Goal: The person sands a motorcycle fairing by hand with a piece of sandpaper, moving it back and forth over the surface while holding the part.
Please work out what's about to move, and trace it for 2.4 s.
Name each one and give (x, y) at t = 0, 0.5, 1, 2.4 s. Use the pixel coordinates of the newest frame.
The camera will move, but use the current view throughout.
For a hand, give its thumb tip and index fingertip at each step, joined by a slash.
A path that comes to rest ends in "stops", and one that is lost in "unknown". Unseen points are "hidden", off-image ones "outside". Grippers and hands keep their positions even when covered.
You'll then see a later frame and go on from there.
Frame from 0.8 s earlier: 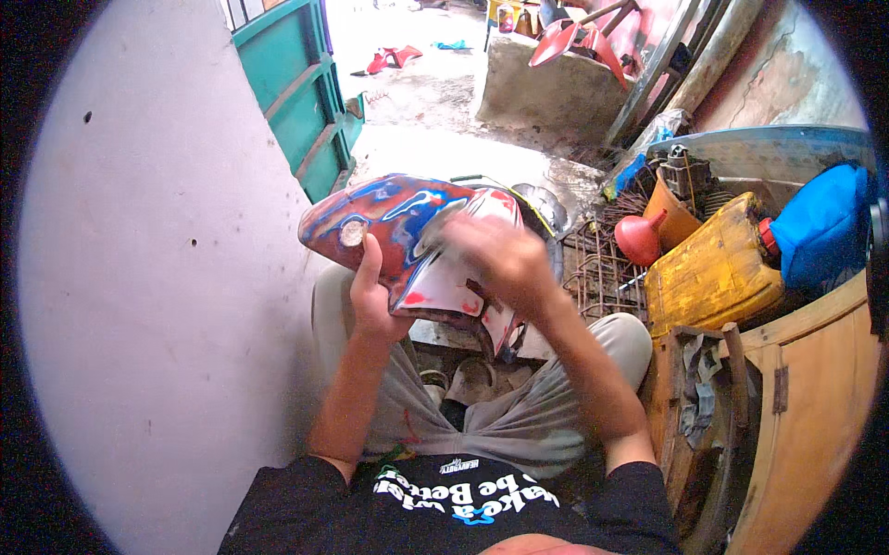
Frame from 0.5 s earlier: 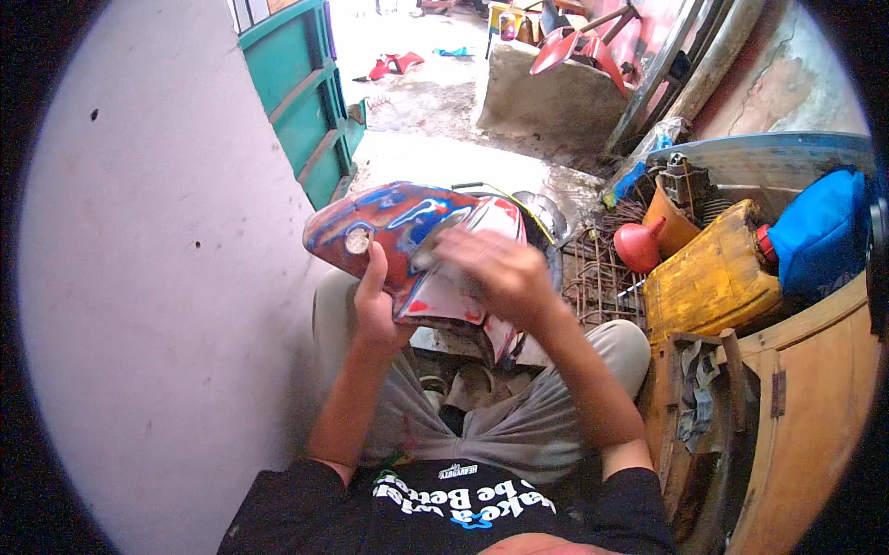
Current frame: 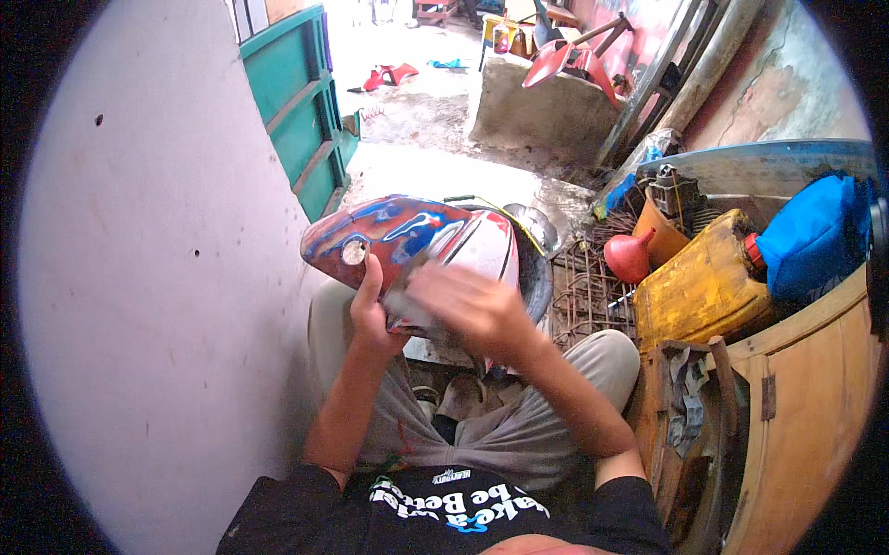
red, blue and white motorcycle fairing: (414, 261) (426, 274) (422, 259) (429, 272)
gray piece of sandpaper: (408, 294) (476, 218) (410, 300) (469, 223)
right hand: (448, 308)/(428, 285) (480, 265)/(466, 236) (451, 300)/(436, 279) (479, 259)/(469, 234)

